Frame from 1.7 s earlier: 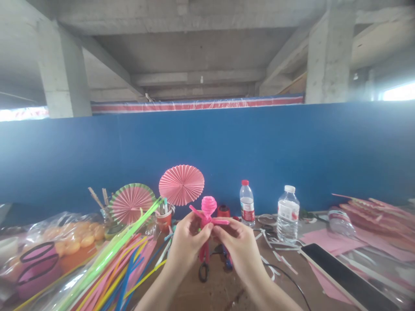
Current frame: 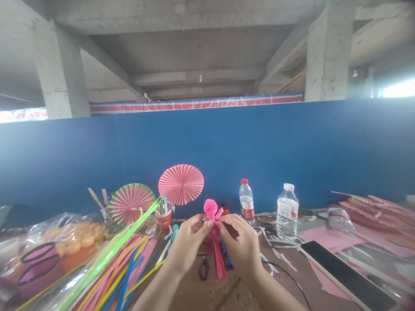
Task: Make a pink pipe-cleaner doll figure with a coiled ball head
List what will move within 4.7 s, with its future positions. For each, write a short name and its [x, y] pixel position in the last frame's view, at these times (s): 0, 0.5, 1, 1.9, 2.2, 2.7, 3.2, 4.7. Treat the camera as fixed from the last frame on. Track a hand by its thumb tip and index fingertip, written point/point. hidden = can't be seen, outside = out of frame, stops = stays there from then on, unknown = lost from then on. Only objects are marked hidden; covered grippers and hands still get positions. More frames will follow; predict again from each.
pink pipe-cleaner doll: [213, 228] [211, 232] [210, 231] [214, 222] [215, 241] [212, 247] [211, 247] [211, 227]
left hand: [214, 222]/[215, 222] [209, 224]/[218, 223] [207, 226]/[214, 224] [203, 229]/[208, 231] [209, 233]/[209, 239] [211, 235]/[211, 242] [207, 232]/[208, 241] [209, 238]/[215, 227]
right hand: [221, 224]/[216, 225] [218, 226]/[212, 229] [218, 228]/[209, 227] [215, 229]/[206, 226] [221, 230]/[213, 234] [222, 227]/[212, 231] [220, 230]/[211, 235] [223, 221]/[220, 222]

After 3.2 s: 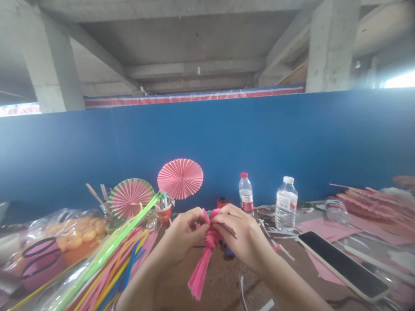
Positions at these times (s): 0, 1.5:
pink pipe-cleaner doll: [211, 239] [210, 220]
left hand: [207, 225]/[208, 234] [209, 230]/[215, 220]
right hand: [219, 222]/[211, 228] [223, 213]/[219, 214]

